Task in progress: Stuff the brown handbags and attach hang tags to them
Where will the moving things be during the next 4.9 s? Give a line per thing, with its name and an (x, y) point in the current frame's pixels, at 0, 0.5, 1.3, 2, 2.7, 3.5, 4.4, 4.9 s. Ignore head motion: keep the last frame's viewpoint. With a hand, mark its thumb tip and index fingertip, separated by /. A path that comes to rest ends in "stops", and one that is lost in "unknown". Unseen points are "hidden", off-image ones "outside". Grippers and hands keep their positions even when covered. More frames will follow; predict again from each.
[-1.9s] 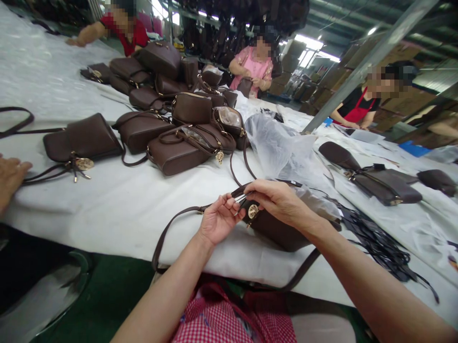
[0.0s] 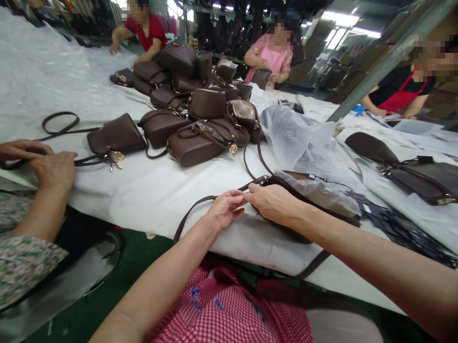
brown handbag with long strap: (304, 210) (306, 206) (306, 215) (300, 208) (298, 205) (350, 235) (401, 271) (351, 231)
black hang tag: hidden hidden (260, 196) (239, 192) (235, 204) stops
left hand: (245, 200)/(241, 195) (247, 208)/(252, 196) (258, 206)/(270, 187) (242, 202)/(242, 196) (210, 201)/(212, 202) (256, 95)/(256, 99) unknown
right hand: (257, 201)/(251, 201) (250, 190)/(248, 189) (290, 181)/(276, 167) (304, 186)/(293, 168) (301, 187)/(292, 170) (261, 158)/(257, 163) (295, 145)/(286, 155) (393, 94)/(343, 134)

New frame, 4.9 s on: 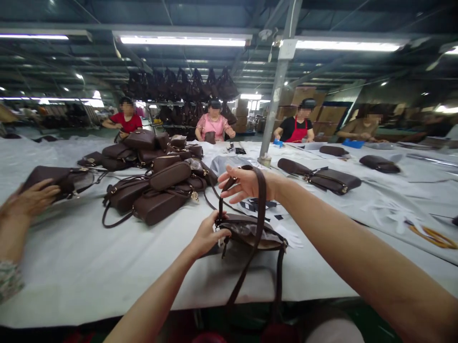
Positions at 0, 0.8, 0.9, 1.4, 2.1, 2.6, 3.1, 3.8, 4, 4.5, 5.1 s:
brown handbag with long strap: (249, 234) (257, 223) (257, 224) (255, 223) (252, 216) (245, 218) (256, 223) (242, 222) (241, 223) (237, 230) (243, 230)
black hang tag: (212, 250) hidden hidden hidden (212, 233) (210, 229) (217, 230) (206, 232) (202, 230) (199, 243) (207, 236)
left hand: (229, 232)/(228, 216) (252, 211)/(258, 204) (258, 206)/(261, 206) (271, 184)/(271, 182) (236, 155)/(230, 155) (231, 148)/(230, 151) (242, 157)/(236, 156) (217, 156)/(216, 163) (241, 168)/(236, 174) (237, 181)/(231, 180) (243, 169)/(235, 176)
right hand: (225, 164)/(222, 181) (305, 211)/(293, 202) (302, 204)/(296, 201) (294, 172)/(298, 184) (266, 202)/(272, 214) (245, 211)/(254, 222) (235, 174)/(230, 176) (288, 214)/(286, 220) (279, 197)/(272, 201) (265, 172)/(264, 175) (243, 182)/(239, 184)

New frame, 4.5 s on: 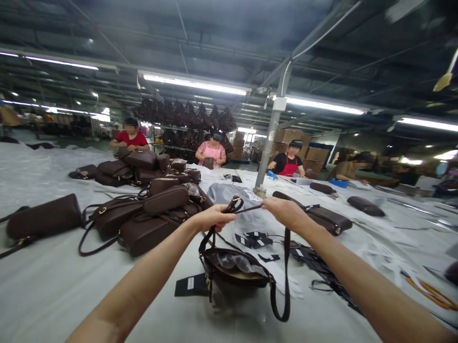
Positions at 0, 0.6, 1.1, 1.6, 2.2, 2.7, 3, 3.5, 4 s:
brown handbag with long strap: (236, 272) (242, 272) (244, 263) (242, 267) (241, 268) (247, 280) (241, 277) (253, 274) (241, 268)
black hang tag: (190, 285) (200, 276) (191, 274) (195, 270) (194, 271) (196, 276) (189, 281) (196, 284) (188, 293)
left hand: (239, 216)/(232, 214) (244, 204)/(236, 210) (207, 190)/(210, 196) (205, 188)/(207, 194) (202, 188)/(206, 195) (240, 198)/(236, 211) (246, 210)/(243, 221) (252, 234)/(246, 236) (216, 221)/(215, 228)
right hand: (265, 208)/(264, 211) (244, 217)/(239, 218) (253, 247)/(251, 248) (275, 246)/(270, 247) (273, 272)/(265, 261) (236, 197)/(229, 206) (235, 198)/(237, 210) (247, 195)/(243, 200) (298, 275)/(294, 278)

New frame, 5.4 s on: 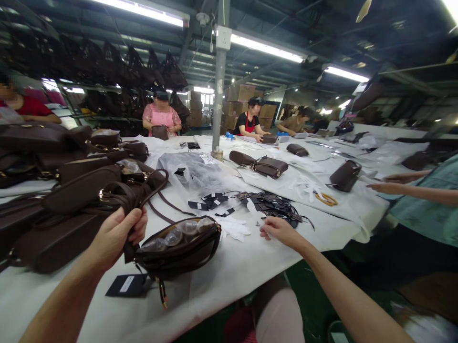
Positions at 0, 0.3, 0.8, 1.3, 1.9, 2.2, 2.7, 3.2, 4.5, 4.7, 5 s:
brown handbag with long strap: (179, 249) (178, 252) (159, 272) (154, 270) (159, 266) (161, 265) (160, 262) (164, 263) (159, 257) (158, 262) (163, 253)
white paper strip: (254, 213) (259, 226) (173, 223) (156, 220) (158, 214) (154, 221) (166, 212) (166, 208) (158, 194) (159, 194) (164, 200)
left hand: (147, 210)/(145, 214) (148, 210)/(143, 217) (158, 217)/(157, 225) (163, 223)/(171, 192) (158, 202)/(166, 207) (161, 205)/(166, 210) (162, 208)/(172, 212) (166, 210)/(175, 215) (162, 211)/(168, 206) (168, 202)/(168, 220) (169, 206)/(163, 221)
right hand: (263, 225)/(265, 233) (260, 232)/(263, 238) (170, 223)/(179, 231) (152, 212)/(169, 221) (148, 210)/(162, 214) (148, 229)/(154, 223) (152, 210)/(167, 212) (149, 214)/(165, 200) (156, 181)/(156, 185) (144, 179)/(147, 183) (149, 205)/(150, 174)

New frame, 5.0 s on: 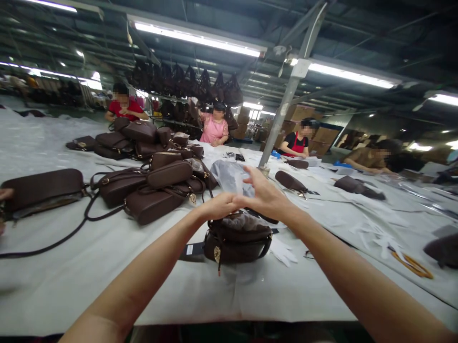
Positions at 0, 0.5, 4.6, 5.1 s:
white paper strip: (244, 198) (246, 207) hidden hidden
left hand: (246, 204)/(237, 214) (246, 214)/(240, 226) (248, 248)/(247, 253) (230, 226)/(237, 229)
right hand: (234, 198)/(236, 175) (247, 225)/(244, 228) (234, 233)/(231, 225) unknown

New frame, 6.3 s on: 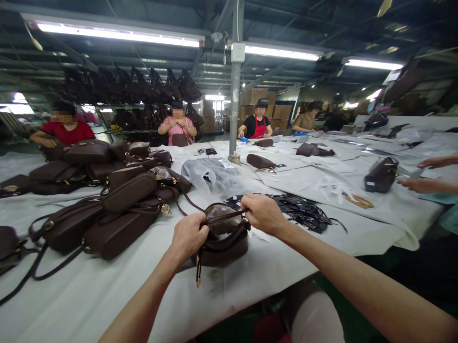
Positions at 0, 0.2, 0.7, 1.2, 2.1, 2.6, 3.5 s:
brown handbag with long strap: (223, 239) (222, 238) (224, 239) (224, 237) (224, 232) (229, 236) (233, 237)
left hand: (202, 227)/(204, 231) (202, 226)/(203, 230) (202, 225)/(204, 228) (204, 223)/(206, 223) (231, 251)/(240, 247) (233, 227)/(241, 217) (237, 224)/(240, 222)
right hand: (247, 215)/(240, 215) (246, 208)/(246, 211) (253, 223)/(254, 228) (238, 208)/(239, 205) (240, 224)/(236, 215) (243, 223)/(243, 216) (257, 218)/(260, 223)

